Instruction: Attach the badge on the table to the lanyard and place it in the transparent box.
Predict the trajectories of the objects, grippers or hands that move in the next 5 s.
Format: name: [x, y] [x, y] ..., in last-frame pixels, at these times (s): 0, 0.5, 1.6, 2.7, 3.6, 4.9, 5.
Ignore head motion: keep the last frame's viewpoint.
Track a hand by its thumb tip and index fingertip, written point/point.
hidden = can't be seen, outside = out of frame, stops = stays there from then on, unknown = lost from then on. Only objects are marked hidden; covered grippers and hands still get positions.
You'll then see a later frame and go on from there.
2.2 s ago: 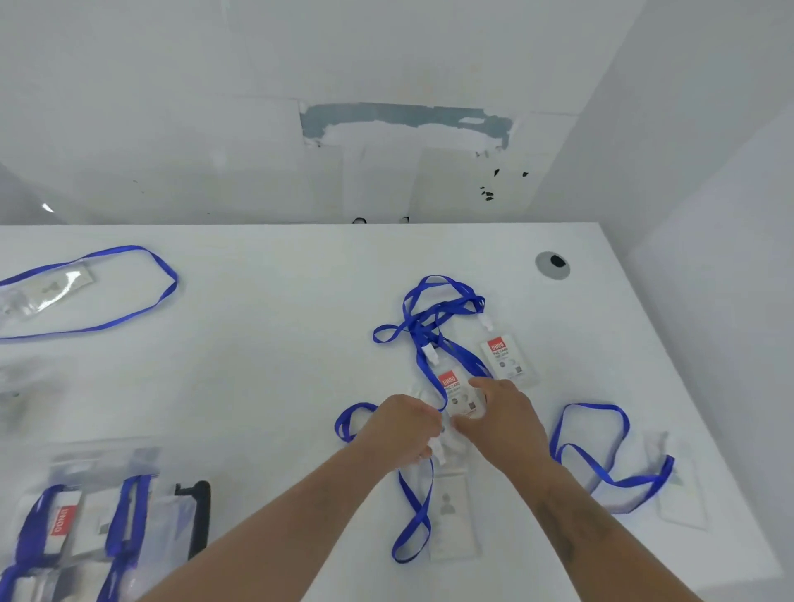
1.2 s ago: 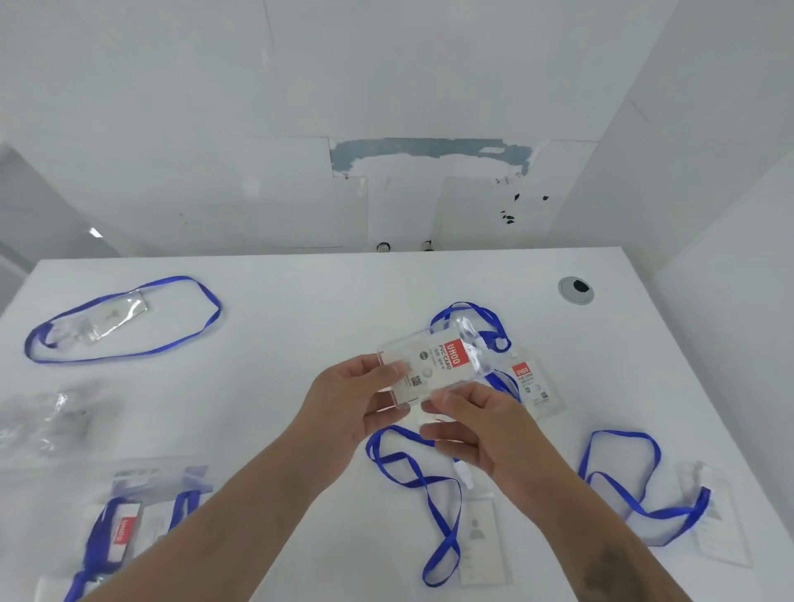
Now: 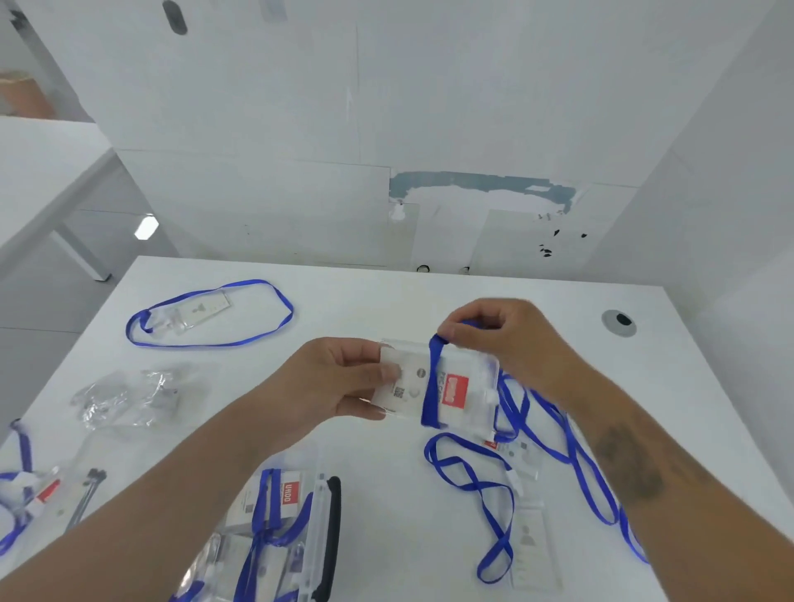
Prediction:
red-logo badge with blue lanyard: [437, 385] [387, 388] [238, 460] [237, 508] [271, 501] stops
red-logo badge with blue lanyard: [515, 457] [515, 457] [515, 457] [515, 457] [502, 451] [479, 365] [477, 342]
left hand: [400, 372]/[407, 366] [361, 374]/[362, 371] [210, 450]/[219, 436] [213, 489]/[216, 484] [468, 432]/[470, 417] [505, 369]/[496, 349] [478, 366]/[473, 354]
right hand: [443, 330]/[444, 332] [415, 365]/[394, 357] [247, 421]/[252, 417] [268, 476]/[262, 477] [535, 450]/[533, 437] [527, 314]/[520, 328] [541, 298]/[530, 306]

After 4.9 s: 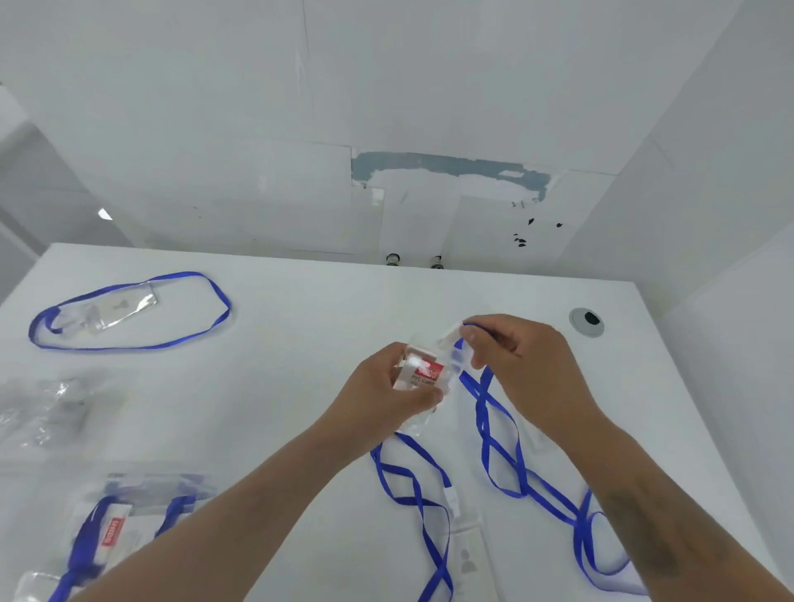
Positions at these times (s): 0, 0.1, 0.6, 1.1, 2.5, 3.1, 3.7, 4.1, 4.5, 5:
red-logo badge with blue lanyard: [422, 379] [418, 353] [404, 296] [331, 346] [328, 362] [224, 449] outside outside outside outside
left hand: [443, 389]/[436, 364] [412, 386]/[409, 369] [348, 323]/[367, 314] [315, 346]/[323, 348] [290, 389]/[291, 382] [176, 463]/[184, 456] outside outside [100, 517]/[114, 525] [351, 480]/[355, 448]
right hand: [469, 326]/[457, 344] [485, 307]/[470, 318] [412, 327]/[396, 358] [349, 337]/[350, 351] [341, 429]/[341, 443] [240, 414]/[236, 408] [86, 567]/[97, 558] [163, 590]/[161, 596] [136, 535]/[158, 508] [434, 478]/[434, 453]

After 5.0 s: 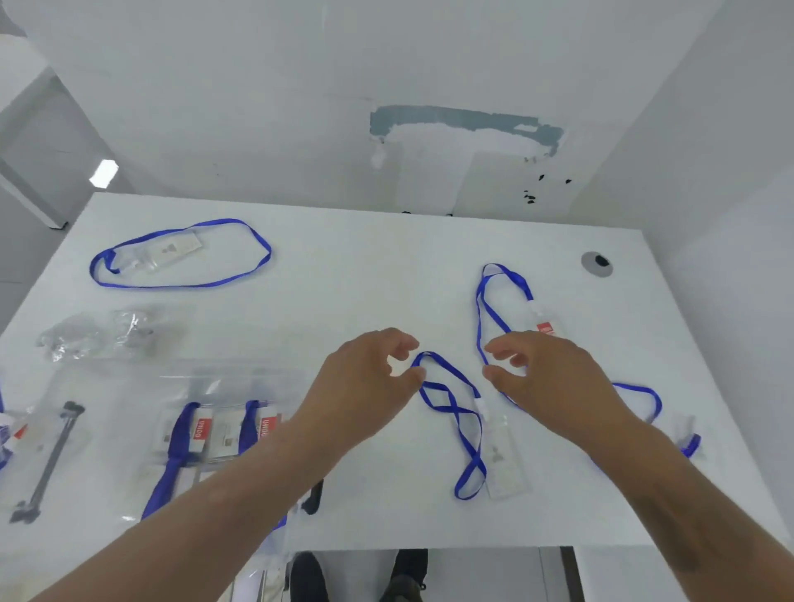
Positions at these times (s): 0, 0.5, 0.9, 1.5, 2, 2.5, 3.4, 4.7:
portrait-icon badge with blue lanyard: [501, 459] [501, 452] [496, 455] [483, 313] [444, 266] [409, 296] [373, 337] [216, 418]
left hand: [422, 361]/[420, 341] [485, 445]/[474, 420] [480, 431]/[474, 412] [466, 306]/[461, 299] [416, 254]/[419, 253] [389, 282]/[393, 281] [339, 319]/[342, 315] [121, 415]/[135, 418]
right hand: [485, 365]/[482, 349] [491, 445]/[504, 397] [499, 423]/[501, 423] [531, 316]/[528, 315] [472, 295]/[464, 288] [422, 243]/[423, 255] [397, 265]/[385, 263] [184, 405]/[175, 397]

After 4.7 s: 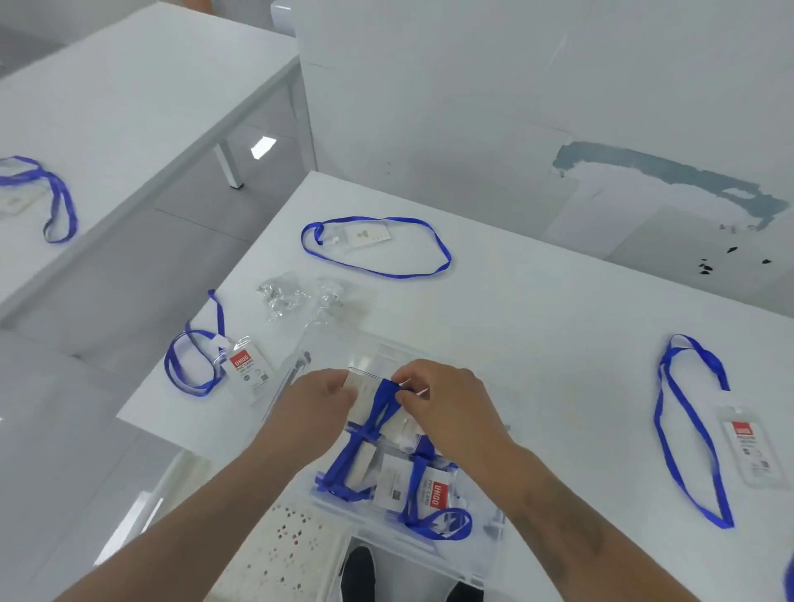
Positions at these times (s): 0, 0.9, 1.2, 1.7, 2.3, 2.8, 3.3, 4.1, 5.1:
portrait-icon badge with blue lanyard: [376, 401] [338, 406] stops
red-logo badge with blue lanyard: [752, 449] [752, 449] [752, 449] [752, 449] [760, 411] outside [770, 332] [670, 347] [535, 389]
left hand: [352, 380]/[365, 388] [507, 352]/[518, 338] [664, 397]/[669, 389] [732, 412]/[735, 406] [759, 395]/[724, 381] [777, 328]/[774, 327] [692, 320]/[707, 326] [608, 336]/[603, 333] [493, 378]/[492, 371]
right hand: [400, 389]/[391, 379] [561, 403]/[551, 382] [727, 440]/[718, 423] [768, 428]/[779, 412] outside outside [755, 381]/[764, 416] [678, 419]/[652, 410] [565, 384]/[567, 385]

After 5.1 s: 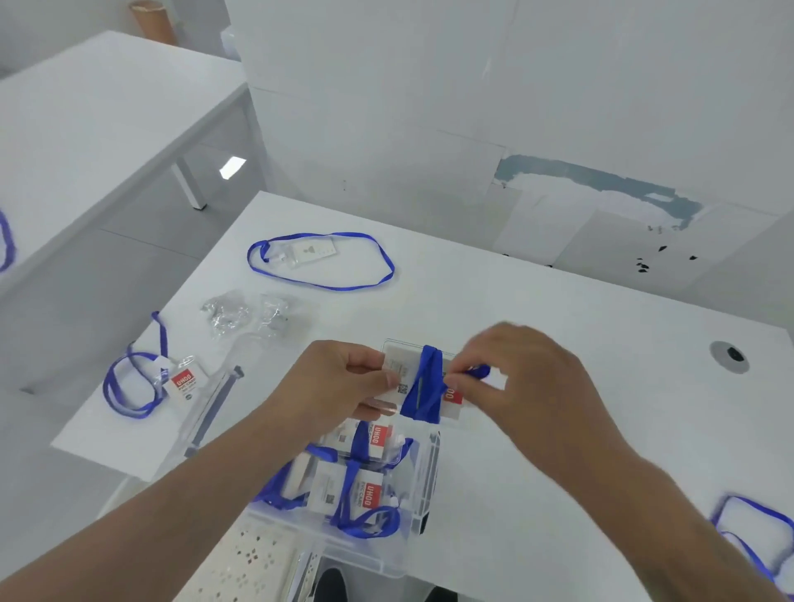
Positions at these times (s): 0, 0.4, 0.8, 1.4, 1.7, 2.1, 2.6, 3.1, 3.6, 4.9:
red-logo badge with blue lanyard: [422, 384] [330, 424] [280, 463] stops
portrait-icon badge with blue lanyard: outside outside outside outside outside outside outside outside outside [572, 359]
left hand: [397, 378]/[399, 371] [291, 401]/[296, 403] [263, 402]/[259, 378] [347, 373]/[351, 352] [515, 377]/[519, 355] [731, 475]/[713, 439] outside outside outside [554, 361]/[554, 363]
right hand: [451, 378]/[454, 378] [344, 398]/[339, 392] [297, 429]/[288, 428] [390, 412]/[390, 381] [562, 427]/[567, 386] [787, 535]/[790, 504] outside outside outside [624, 367]/[611, 381]

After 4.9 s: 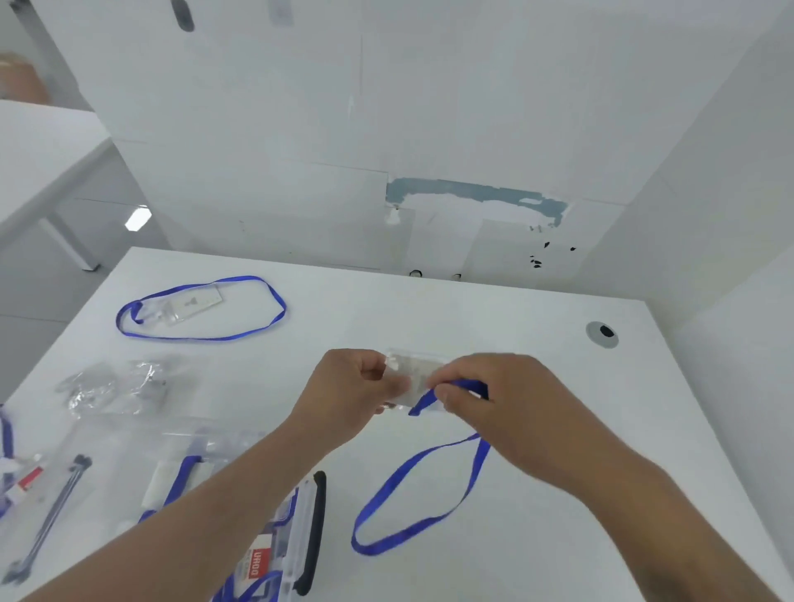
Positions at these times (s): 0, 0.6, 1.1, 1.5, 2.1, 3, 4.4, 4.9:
portrait-icon badge with blue lanyard: [413, 379] [358, 373] [339, 417] [272, 447] [209, 497] [236, 496] stops
red-logo badge with blue lanyard: [30, 484] [30, 484] [30, 484] [30, 484] [30, 484] [30, 484] outside [37, 506]
left hand: [404, 382]/[406, 383] [342, 380]/[343, 380] [302, 425]/[320, 426] [256, 450]/[253, 443] [163, 493]/[166, 484] [128, 449]/[136, 438] outside outside
right hand: [443, 381]/[435, 396] [359, 428]/[364, 447] [363, 403]/[374, 422] [270, 467]/[259, 464] [207, 463]/[202, 459] [201, 452]/[208, 437] outside outside/[33, 467]

